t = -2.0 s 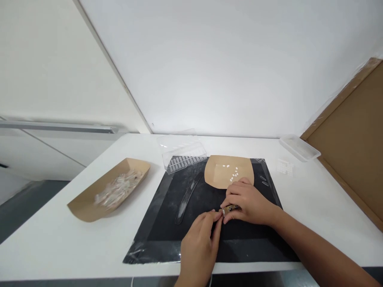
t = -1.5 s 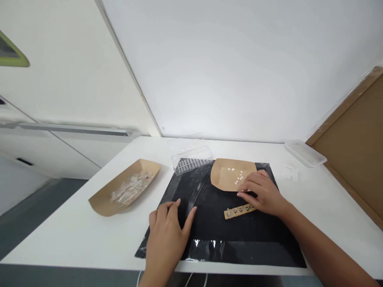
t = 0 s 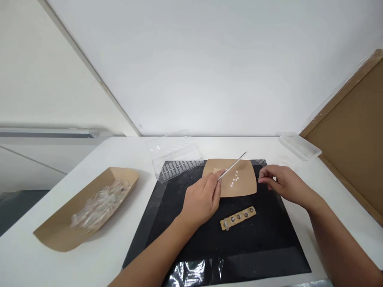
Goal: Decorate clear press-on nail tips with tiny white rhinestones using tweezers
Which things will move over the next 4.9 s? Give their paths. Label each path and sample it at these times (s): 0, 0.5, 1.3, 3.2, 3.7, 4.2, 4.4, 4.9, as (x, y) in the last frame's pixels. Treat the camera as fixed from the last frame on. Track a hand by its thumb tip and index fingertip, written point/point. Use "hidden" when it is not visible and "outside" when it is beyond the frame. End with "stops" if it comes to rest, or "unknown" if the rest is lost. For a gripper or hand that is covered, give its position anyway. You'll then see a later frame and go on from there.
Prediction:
black curved nail file: (230, 168) (233, 169) (234, 172) (156, 151) (188, 160) (55, 235) (70, 235) (97, 252)
brown paper tray of clear nail tips: (91, 207) (91, 207) (91, 207) (91, 207) (91, 207) (91, 207) (88, 208) (90, 222)
single clear nail tip: (258, 180) (245, 177) (241, 170) (301, 157) (275, 163) (271, 165) (269, 167) (268, 167)
left hand: (219, 182)/(225, 171) (223, 183)/(229, 173) (228, 184)/(232, 179) (165, 161)/(170, 162) (189, 174)/(186, 173) (85, 240)/(69, 248) (67, 245)/(76, 247) (78, 274)/(95, 250)
right hand: (261, 179)/(262, 182) (250, 175)/(248, 178) (244, 170)/(244, 174) (312, 146)/(309, 153) (278, 155)/(280, 157) (273, 160)/(274, 160) (271, 161)/(273, 160) (268, 163)/(270, 162)

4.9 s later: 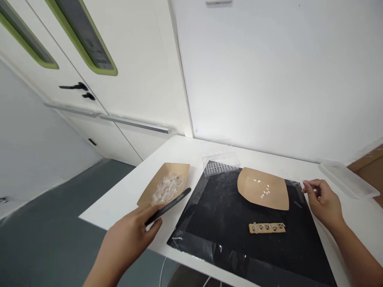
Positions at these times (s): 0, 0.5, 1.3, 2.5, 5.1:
black curved nail file: (167, 207) (180, 172) (181, 169) (162, 164) (130, 203)
left hand: (158, 216)/(163, 206) (176, 179)/(173, 179) (176, 177)/(172, 177) (176, 174)/(166, 182) (139, 203)/(149, 200)

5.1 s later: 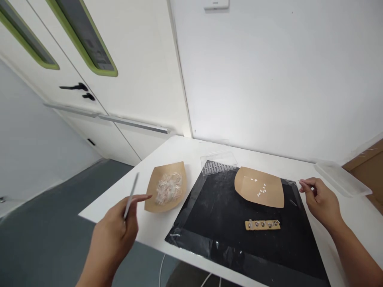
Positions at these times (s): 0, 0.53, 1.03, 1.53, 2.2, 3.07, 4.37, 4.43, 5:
black curved nail file: (130, 199) (88, 226) (138, 215) (212, 208) stops
brown paper tray of clear nail tips: (167, 187) (167, 187) (167, 187) (167, 187) (188, 175) stops
single clear nail tip: (299, 183) (295, 184) (295, 184) (293, 184) (294, 183) (291, 185) stops
left hand: (139, 200)/(148, 198) (102, 233)/(107, 211) (140, 212)/(135, 207) (202, 205)/(199, 200) (186, 184)/(183, 177) (187, 179)/(182, 184) (192, 176)/(187, 174) (192, 176)/(187, 174) (188, 176)/(183, 176)
right hand: (302, 183)/(302, 183) (296, 186)/(297, 186) (297, 186)/(297, 187) (295, 186)/(295, 188) (295, 185)/(295, 188) (293, 187)/(293, 189) stops

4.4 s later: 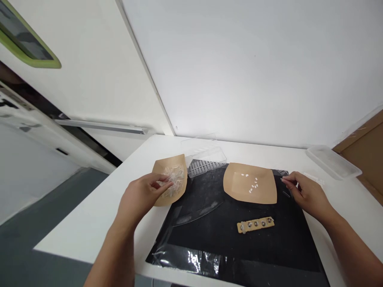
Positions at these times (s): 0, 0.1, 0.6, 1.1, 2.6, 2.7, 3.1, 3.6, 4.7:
left hand: (173, 182)/(168, 180) (173, 183)/(168, 180) (166, 184)/(162, 184) (146, 193)/(146, 183) (76, 227)/(73, 228) (132, 229)/(129, 236) (201, 228)/(203, 238) (221, 241)/(226, 239) (229, 236)/(229, 229)
right hand: (284, 181)/(284, 181) (284, 181)/(284, 181) (284, 182)/(284, 182) (283, 181)/(283, 182) (267, 216)/(263, 224) (266, 218)/(260, 227) (264, 225)/(252, 227) (268, 210)/(257, 213) (284, 253)/(271, 254)

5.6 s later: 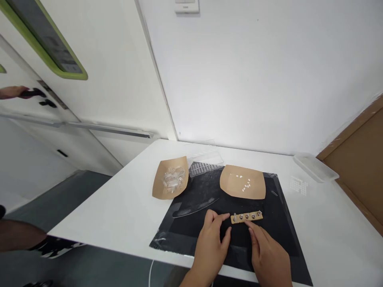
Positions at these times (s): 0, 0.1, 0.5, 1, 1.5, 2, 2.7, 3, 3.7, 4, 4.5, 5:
black curved nail file: (194, 210) (194, 210) (194, 210) (194, 210) (202, 195) (241, 168) (240, 173) (239, 172) (241, 175) stops
single clear nail tip: hidden hidden hidden (250, 226) (252, 229) (254, 178) (249, 174) (248, 174) (251, 174) (248, 177) (250, 175) (245, 180)
left hand: (228, 226)/(231, 215) (228, 227)/(231, 216) (228, 227)/(232, 222) (203, 211)/(201, 200) (195, 199)/(194, 201) (236, 173)/(238, 171) (240, 180)/(242, 178) (239, 180)/(241, 179) (241, 184)/(244, 182) stops
right hand: (251, 233)/(245, 222) (250, 233)/(245, 221) (251, 233)/(246, 224) (256, 235)/(249, 228) (259, 235)/(252, 234) (259, 179)/(259, 184) (252, 177)/(252, 179) (251, 175)/(252, 179) (253, 176)/(256, 182) (250, 179)/(253, 184) (251, 176)/(253, 183) (249, 178)/(251, 184)

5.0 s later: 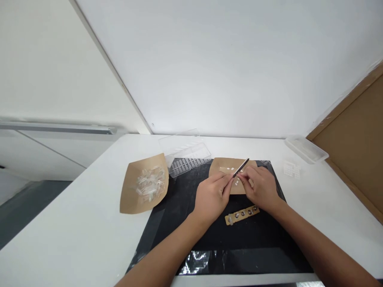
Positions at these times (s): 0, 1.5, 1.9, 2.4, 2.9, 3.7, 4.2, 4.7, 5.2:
single clear nail tip: (238, 175) (246, 169) (242, 171) (240, 173) (250, 167) (249, 168) (245, 171) (247, 165) (246, 166)
left hand: (234, 179)/(238, 177) (236, 181)/(239, 179) (235, 181)/(238, 180) (234, 180)/(238, 180) (230, 176)/(229, 171) (236, 180)/(243, 179) stops
right hand: (242, 172)/(245, 178) (249, 169)/(251, 176) (245, 171)/(248, 179) (244, 171)/(248, 179) (252, 169)/(254, 175) (251, 169)/(253, 176) (248, 171)/(250, 178) stops

